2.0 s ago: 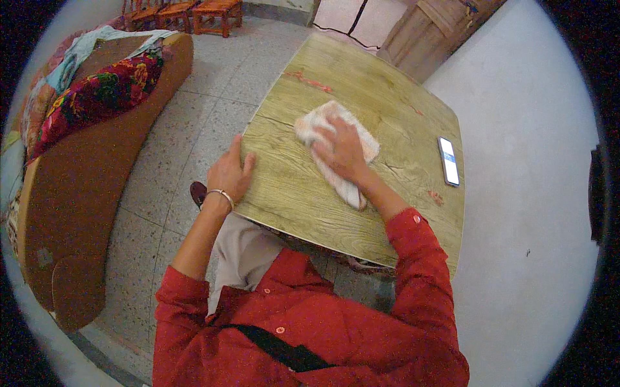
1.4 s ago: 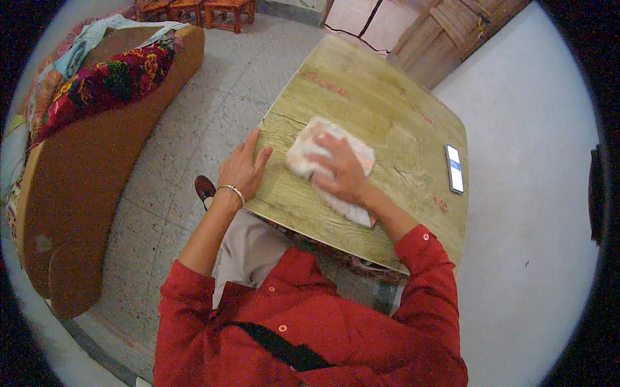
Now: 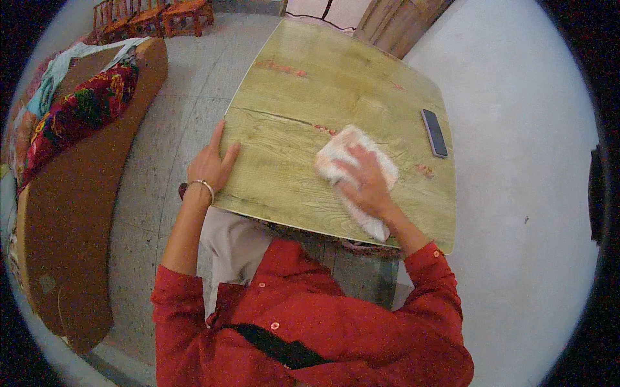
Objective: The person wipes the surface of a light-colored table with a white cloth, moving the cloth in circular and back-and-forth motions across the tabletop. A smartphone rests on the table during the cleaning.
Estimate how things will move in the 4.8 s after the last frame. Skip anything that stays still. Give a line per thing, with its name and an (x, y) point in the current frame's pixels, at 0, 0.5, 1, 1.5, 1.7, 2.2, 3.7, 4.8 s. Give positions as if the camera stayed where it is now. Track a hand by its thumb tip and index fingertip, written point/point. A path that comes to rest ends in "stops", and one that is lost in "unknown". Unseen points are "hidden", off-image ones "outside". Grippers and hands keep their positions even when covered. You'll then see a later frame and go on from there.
white and peach cloth: (357, 172) (344, 161) (391, 151) (417, 170) (393, 175) (431, 194) (436, 225) (377, 142)
right hand: (340, 183)/(337, 160) (327, 169)/(326, 144) (372, 145)/(378, 129) (399, 157)/(406, 144) (377, 170)/(383, 152) (415, 180)/(425, 169) (424, 213)/(435, 201) (357, 139)/(362, 120)

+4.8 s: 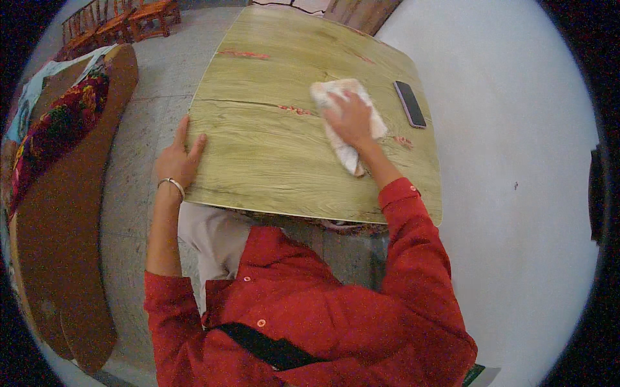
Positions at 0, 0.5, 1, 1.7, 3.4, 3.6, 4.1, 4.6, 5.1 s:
white and peach cloth: (348, 118) (361, 133) (294, 174) (276, 151) (309, 113) (294, 93) (295, 122) (245, 129) (254, 84)
right hand: (327, 117)/(331, 98) (338, 133)/(339, 111) (280, 192)/(267, 166) (263, 168)/(252, 142) (286, 119)/(284, 96) (269, 96)/(271, 77) (276, 133)/(270, 108) (228, 152)/(216, 127) (227, 87)/(232, 70)

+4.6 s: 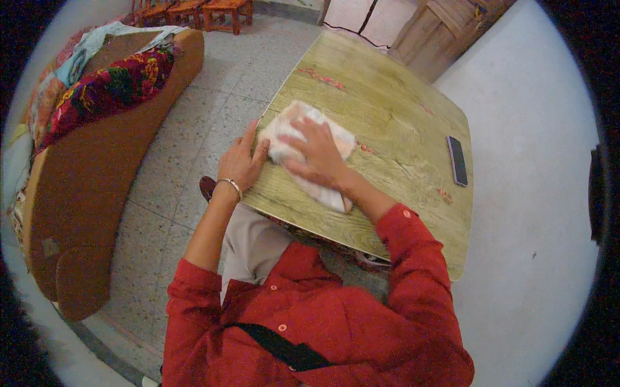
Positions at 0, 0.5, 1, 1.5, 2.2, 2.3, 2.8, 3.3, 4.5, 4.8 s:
white and peach cloth: (309, 148) (324, 106) (307, 158) (272, 182) (261, 185) (260, 192) (295, 115) (285, 176) (322, 139) (357, 140)
left hand: (267, 143)/(252, 121) (266, 138)/(250, 119) (298, 158)/(294, 130) (288, 197)/(291, 168) (274, 196)/(278, 169) (271, 204)/(275, 179) (313, 117)/(312, 100) (297, 187)/(309, 163) (346, 151)/(354, 131) (477, 297)/(494, 281)
right hand: (287, 164)/(282, 138) (298, 103)/(306, 87) (353, 145)/(355, 125) (422, 155)/(423, 147) (414, 154)/(416, 147) stops

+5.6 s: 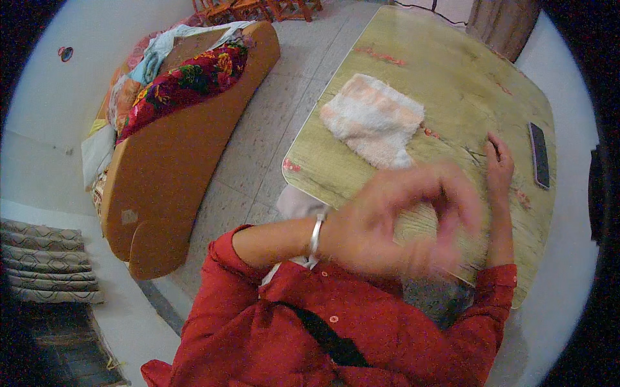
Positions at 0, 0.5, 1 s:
white and peach cloth: (374, 119) (410, 121) (373, 98)
left hand: (451, 290)/(468, 236) (421, 160)/(420, 120) (381, 118)/(374, 98)

